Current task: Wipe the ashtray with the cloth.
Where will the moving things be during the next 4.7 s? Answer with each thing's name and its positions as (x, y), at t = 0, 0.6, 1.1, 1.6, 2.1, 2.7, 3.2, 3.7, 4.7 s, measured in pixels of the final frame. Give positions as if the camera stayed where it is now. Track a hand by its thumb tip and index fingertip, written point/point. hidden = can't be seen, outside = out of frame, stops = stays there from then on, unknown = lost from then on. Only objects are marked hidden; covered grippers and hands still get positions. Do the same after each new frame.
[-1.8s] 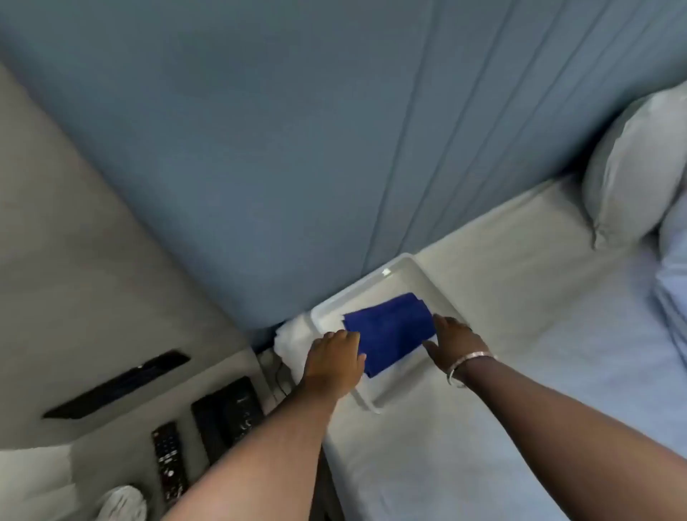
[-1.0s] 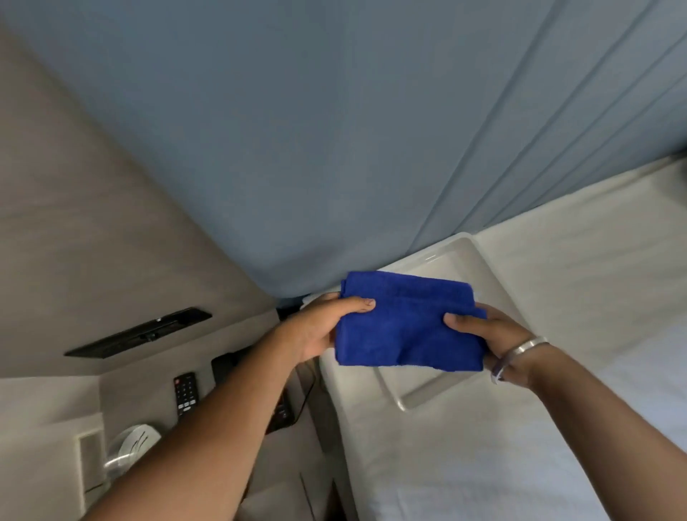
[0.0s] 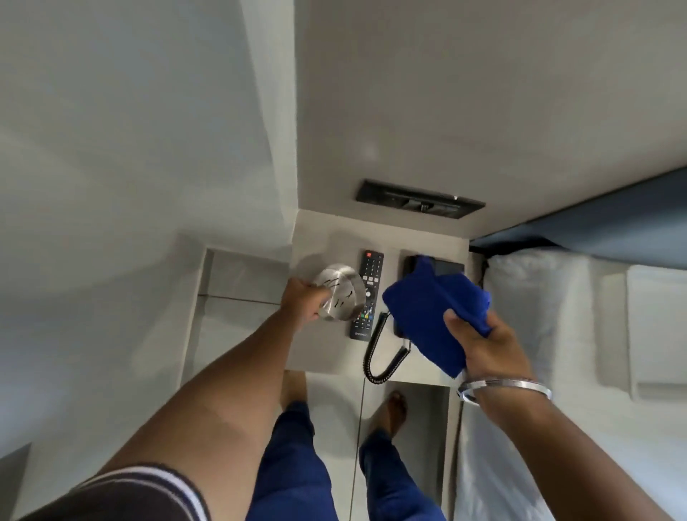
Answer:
round steel ashtray: (338, 292) (390, 294) hidden hidden hidden hidden hidden hidden hidden
left hand: (326, 295)/(325, 293) (465, 65)/(596, 111) unknown

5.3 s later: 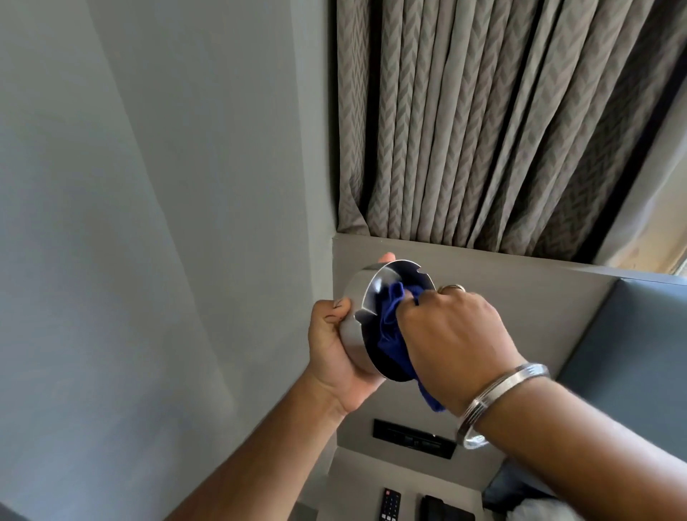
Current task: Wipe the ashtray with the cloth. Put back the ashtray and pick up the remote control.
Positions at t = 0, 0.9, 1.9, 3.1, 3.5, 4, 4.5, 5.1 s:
blue cloth: (397, 333) (441, 280) (354, 371) (444, 330) (442, 360) (420, 517) outside (408, 513)
round steel ashtray: (386, 319) (280, 284) (332, 312) (343, 311) (346, 358) (337, 512) (346, 520) (353, 501)
black remote control: (390, 506) (390, 506) (390, 506) (390, 506) (390, 506) (390, 506) (390, 506) (395, 480)
left hand: (366, 303)/(399, 272) (264, 269)/(345, 258) (309, 271)/(363, 275) (300, 286)/(370, 292) (306, 334)/(351, 338) (326, 498)/(328, 500) (327, 511)/outside (377, 475)/(407, 500)
right hand: (414, 330)/(412, 325) (443, 267)/(433, 226) (345, 362)/(336, 341) (450, 315)/(430, 270) (445, 355)/(434, 314) (422, 507)/(421, 490) outside/(423, 514) (412, 510)/(417, 498)

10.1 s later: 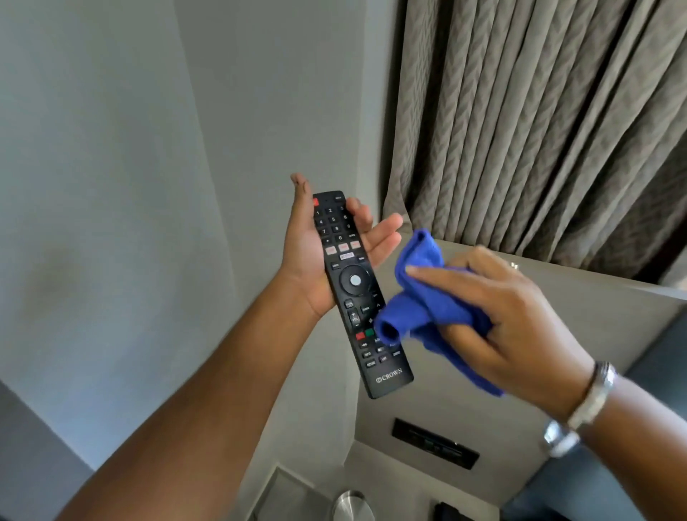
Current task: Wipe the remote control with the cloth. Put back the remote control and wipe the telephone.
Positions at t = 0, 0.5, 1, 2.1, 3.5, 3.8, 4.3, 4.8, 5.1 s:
blue cloth: (429, 304) (417, 379) (438, 325) (427, 361) outside outside outside outside outside
black remote control: (360, 293) (350, 287) (378, 306) (383, 304) outside outside outside (414, 509) (414, 509)
left hand: (304, 171)/(361, 210) (293, 173)/(350, 209) (322, 185)/(370, 228) (333, 196)/(373, 237) (408, 469)/(408, 496) (418, 475)/(414, 498) (418, 485)/(408, 482) (463, 500)/(454, 503) (469, 517)/(460, 498)
right hand: (431, 312)/(406, 269) (441, 392)/(404, 361) (447, 339)/(426, 312) (447, 392)/(423, 355) outside outside outside/(472, 520) outside outside

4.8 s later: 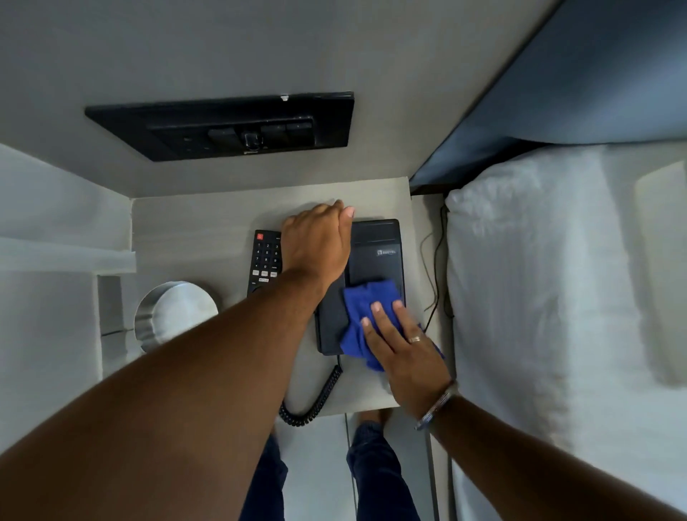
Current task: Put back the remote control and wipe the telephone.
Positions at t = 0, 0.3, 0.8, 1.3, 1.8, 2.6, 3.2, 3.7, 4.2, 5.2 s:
blue cloth: (368, 317) (395, 329) (367, 314) (371, 316) (403, 330) (389, 354) (383, 374) (364, 319) (353, 309) (370, 349)
left hand: (346, 204)/(337, 210) (362, 222)/(345, 198) (362, 227)/(352, 202) (365, 227)/(353, 198) (367, 229)/(355, 199) (367, 230)/(356, 200) (368, 225)/(352, 193) (368, 226)/(353, 192) (369, 226)/(353, 190) (338, 271)/(303, 230)
right hand: (393, 375)/(368, 322) (422, 370)/(408, 326) (377, 342)/(370, 309) (383, 345)/(376, 316) (401, 341)/(411, 310) (399, 382)/(404, 339) (400, 398)/(395, 361) (386, 361)/(378, 325) (377, 341)/(365, 310) (388, 370)/(372, 328)

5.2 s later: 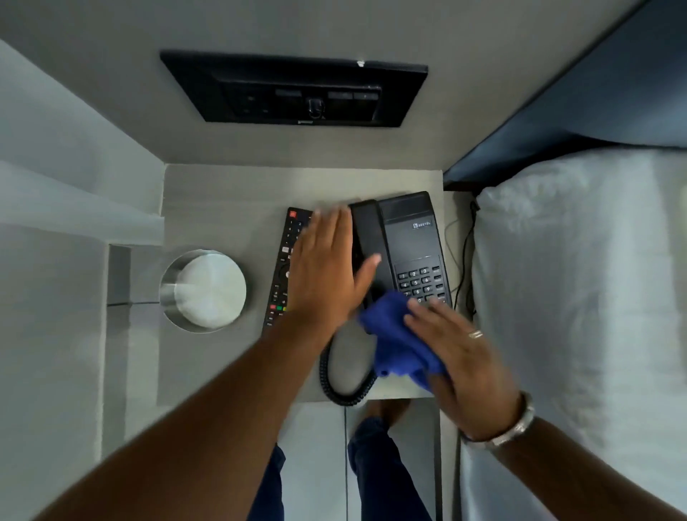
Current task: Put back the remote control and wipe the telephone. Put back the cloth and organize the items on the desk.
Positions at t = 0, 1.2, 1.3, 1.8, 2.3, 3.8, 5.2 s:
blue cloth: (397, 336) (363, 316) (364, 319) (528, 373) outside outside hidden
black corded telephone: (400, 256) (400, 256) (400, 256) (400, 256) (400, 256) (387, 269) (393, 269)
left hand: (375, 255)/(342, 212) (378, 247)/(379, 196) (392, 254)/(387, 203) (615, 371)/(609, 351) unknown
right hand: (422, 354)/(410, 311) (386, 347)/(364, 311) (395, 354)/(375, 321) (619, 419)/(677, 355) outside (403, 310)/(427, 272) (313, 340)/(300, 301)

